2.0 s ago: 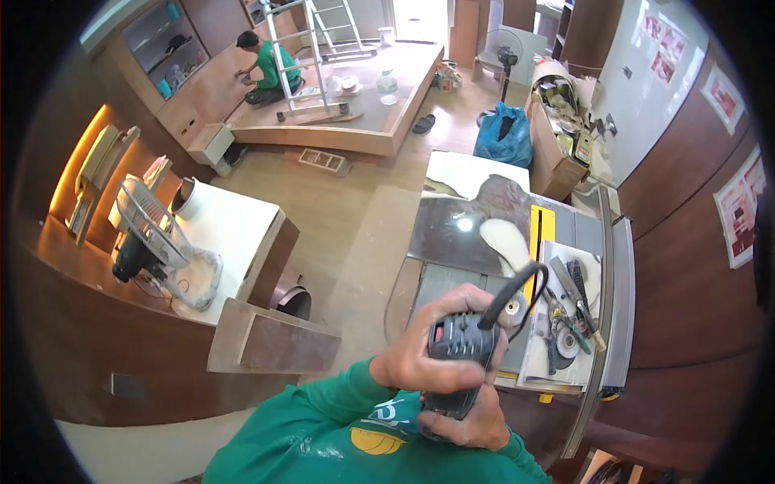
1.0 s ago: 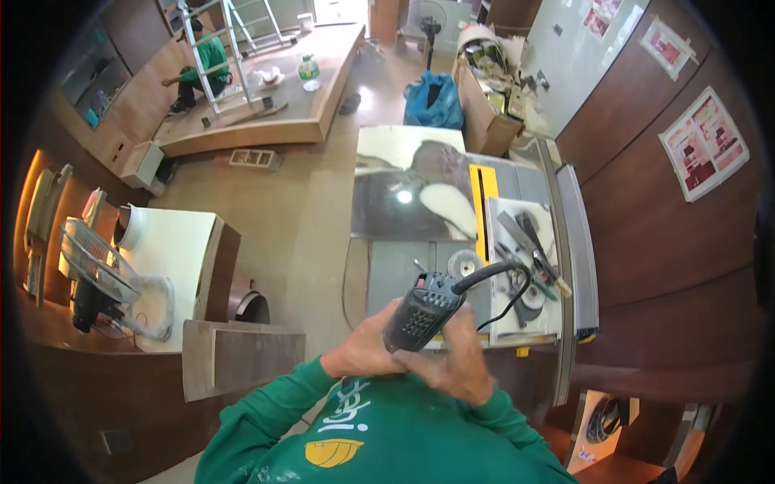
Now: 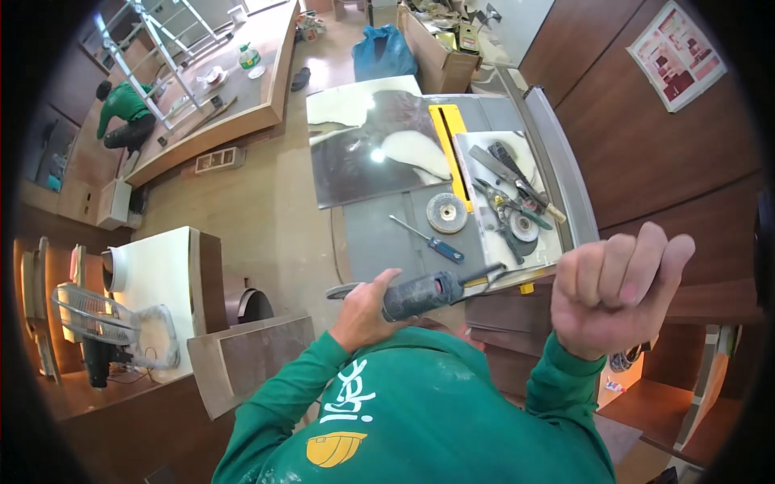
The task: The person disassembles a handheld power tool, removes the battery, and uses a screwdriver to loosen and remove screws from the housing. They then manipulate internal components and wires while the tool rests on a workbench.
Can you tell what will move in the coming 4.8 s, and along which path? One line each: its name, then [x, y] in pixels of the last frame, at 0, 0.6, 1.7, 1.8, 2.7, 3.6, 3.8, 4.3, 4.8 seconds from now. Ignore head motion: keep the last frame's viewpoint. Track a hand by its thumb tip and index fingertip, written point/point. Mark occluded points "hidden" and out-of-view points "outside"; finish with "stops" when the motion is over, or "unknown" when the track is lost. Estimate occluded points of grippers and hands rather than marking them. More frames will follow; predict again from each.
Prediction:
angle grinder body: [380, 301] [384, 302] [341, 252] [334, 255] [301, 257] [263, 258] [251, 264] [244, 261] [245, 258]
dark grinder rear housing cover: [429, 292] [431, 296] [390, 286] [374, 278] [387, 295] [357, 285] [344, 282] stops
left hand: [413, 322]/[398, 269] [416, 325]/[401, 282] [332, 237]/[358, 245] [330, 239]/[346, 246] [285, 246]/[310, 247] [234, 256]/[269, 244] [221, 260]/[255, 248] stops
right hand: [683, 236]/[638, 293] [512, 238]/[507, 246] [392, 301]/[383, 282] [378, 299]/[378, 264] [417, 320]/[397, 307] [420, 315]/[412, 310] [416, 321]/[408, 325] [407, 308]/[399, 313] [403, 309]/[395, 313]

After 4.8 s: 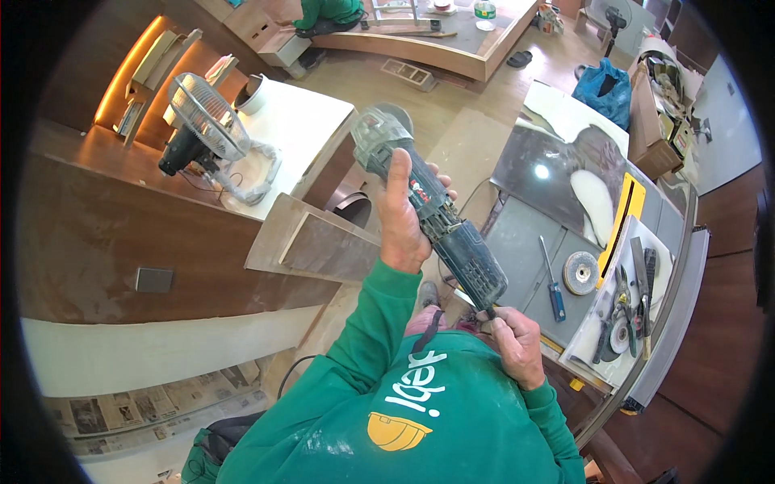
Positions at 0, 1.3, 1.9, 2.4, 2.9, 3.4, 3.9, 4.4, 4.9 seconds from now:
angle grinder body: [409, 174] [427, 177] [439, 180] [447, 184] [463, 198] [482, 229] [504, 234] [509, 230] [520, 234]
dark grinder rear housing cover: [472, 264] [480, 266] [483, 266] [482, 265] [500, 286] [521, 300] [540, 310] [543, 310] [540, 333]
left hand: [387, 154]/[425, 167] [425, 166]/[451, 175] [438, 175]/[468, 188] [454, 180]/[470, 193] [453, 164]/[473, 182] [479, 206]/[483, 210] [497, 216]/[510, 222] [498, 211]/[517, 220] [532, 225]/[526, 221]
right hand: [496, 321]/[485, 319] [473, 303]/[484, 282] [476, 302]/[477, 280] [469, 296]/[470, 274] [513, 284]/[493, 288] [519, 315]/[526, 296] [540, 327]/[551, 302] [541, 337]/[559, 302] [546, 285]/[537, 271]

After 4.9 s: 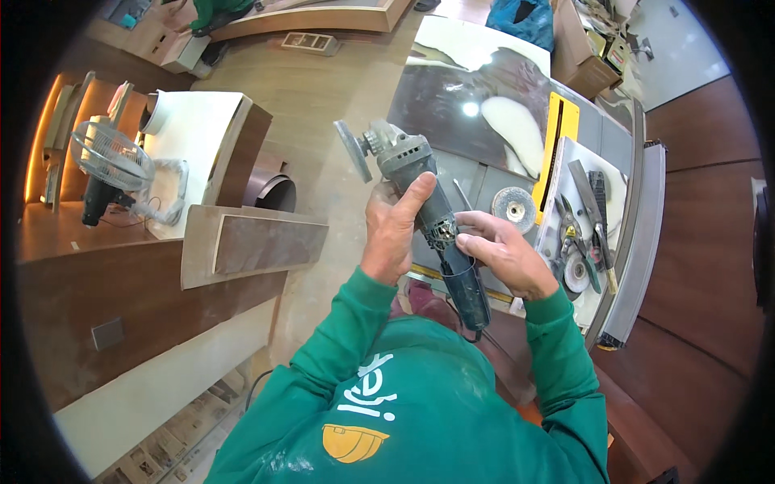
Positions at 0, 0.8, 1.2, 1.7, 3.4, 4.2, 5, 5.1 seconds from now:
angle grinder body: [418, 188] [420, 185] [418, 191] [433, 190] [428, 191] [441, 178] stops
dark grinder rear housing cover: [466, 296] [463, 298] [467, 292] [483, 277] [471, 289] [487, 278] [480, 281] [480, 282]
left hand: [426, 175]/[425, 169] [428, 169]/[424, 170] [422, 170]/[422, 179] [440, 175]/[437, 188] [432, 223]/[444, 211] [456, 229]/[448, 197] [455, 222]/[455, 210] [456, 217]/[452, 212]
right hand: [461, 240]/[453, 224] [453, 229]/[445, 224] [451, 224]/[442, 222] [469, 212]/[451, 206] [464, 219]/[449, 212] [484, 214]/[457, 211] stops

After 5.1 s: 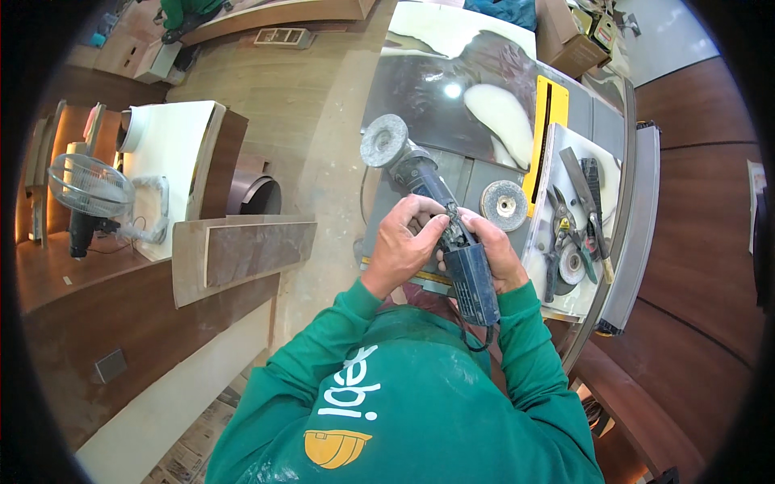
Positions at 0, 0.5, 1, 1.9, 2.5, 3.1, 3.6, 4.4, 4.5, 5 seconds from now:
angle grinder body: [426, 181] [416, 193] [410, 195] [426, 184] [430, 182] [427, 185] [430, 185] [428, 193] [424, 196] [412, 198]
dark grinder rear housing cover: [472, 284] [463, 292] [459, 298] [473, 282] [476, 285] [470, 290] [474, 287] [461, 293] [459, 292] [460, 313]
left hand: [444, 220]/[439, 214] [430, 232]/[420, 232] [423, 237]/[414, 236] [428, 220]/[429, 216] [422, 196]/[447, 205] [431, 232]/[443, 208] [436, 234]/[447, 209] [419, 186]/[446, 199] [415, 177]/[442, 199] [406, 172]/[429, 194]
right hand: [467, 217]/[440, 215] [453, 224]/[433, 214] [447, 228]/[436, 215] [467, 215]/[441, 214] [472, 217]/[447, 216] [470, 220]/[443, 222] [475, 218]/[448, 220] [467, 249]/[447, 239] [446, 307]/[454, 269] [455, 338]/[457, 308]

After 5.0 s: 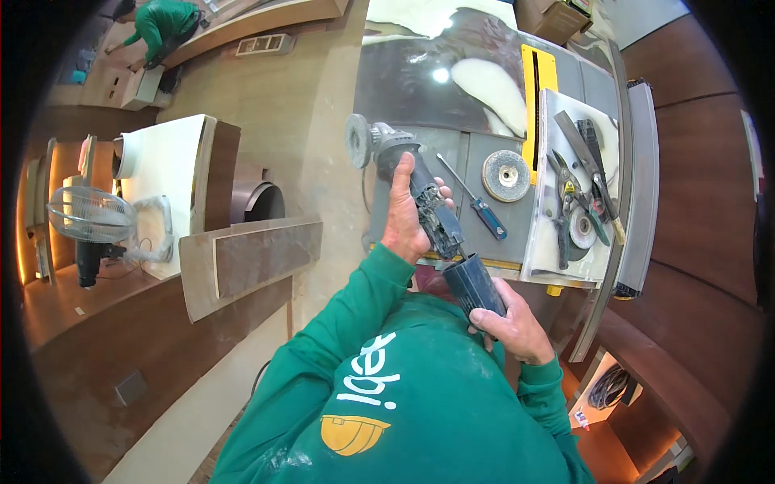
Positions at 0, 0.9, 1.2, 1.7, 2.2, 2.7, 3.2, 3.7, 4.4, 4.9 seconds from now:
angle grinder body: [412, 178] [268, 159] [222, 165] [262, 161] [269, 175] [164, 256] [149, 462] [253, 254] [227, 294] [229, 234]
dark grinder rear housing cover: [475, 289] [444, 274] [423, 265] [396, 266] [405, 282] [446, 276] [448, 303] [430, 324] [401, 316] [371, 290]
left hand: [403, 153]/[428, 173] [170, 172]/[256, 88] [134, 196]/[201, 103] [201, 173]/[245, 130] [207, 170]/[262, 136] [82, 329]/[87, 114] unknown
right hand: [472, 314]/[472, 285] [452, 314]/[480, 252] [424, 313]/[448, 247] [419, 343]/[419, 243] [419, 352]/[424, 259] [429, 300]/[443, 233] [411, 328]/[432, 249] [404, 339]/[410, 288] [402, 344]/[398, 293] [390, 338]/[378, 274]

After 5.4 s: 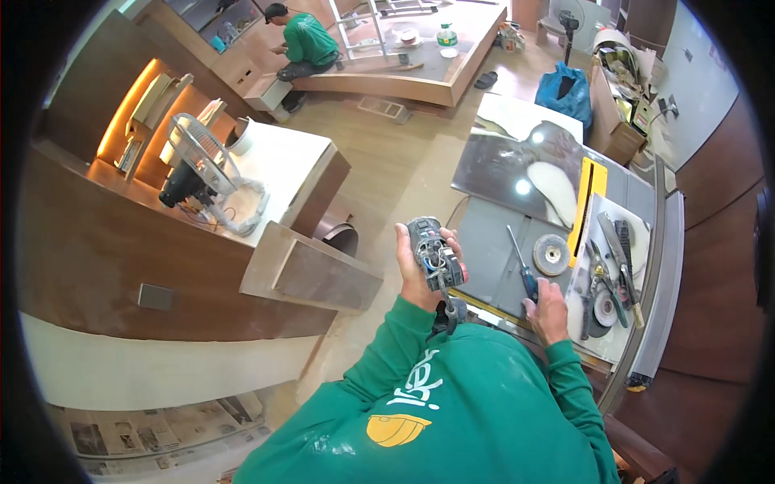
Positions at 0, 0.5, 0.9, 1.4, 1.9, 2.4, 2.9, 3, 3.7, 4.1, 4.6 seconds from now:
angle grinder body: [432, 249] [443, 253] [463, 249] [459, 251] [462, 245] [457, 243] [456, 245] [456, 246] [459, 236] [460, 235] [453, 238]
blue-handled screwdriver: [524, 266] [560, 262] [585, 274] [518, 293] [515, 274] [506, 273] [548, 254] [576, 255] [552, 235] [550, 234] [590, 230]
left hand: [395, 225]/[443, 230] [412, 221]/[458, 236] [429, 210]/[478, 227] [416, 223]/[461, 234] [425, 216]/[467, 227] [421, 216]/[459, 224] [419, 215]/[459, 224] [423, 214]/[464, 227] [415, 196]/[465, 210] [416, 193]/[466, 207] [411, 199]/[463, 211]
right hand: [527, 301]/[540, 283] [590, 270]/[590, 259] [631, 262]/[627, 248] [491, 296]/[505, 281] [498, 265]/[505, 260] [489, 265]/[494, 258] [522, 236]/[523, 226] [596, 199]/[588, 187] [613, 150]/[586, 133] [610, 149]/[586, 135] [609, 154]/[603, 146]

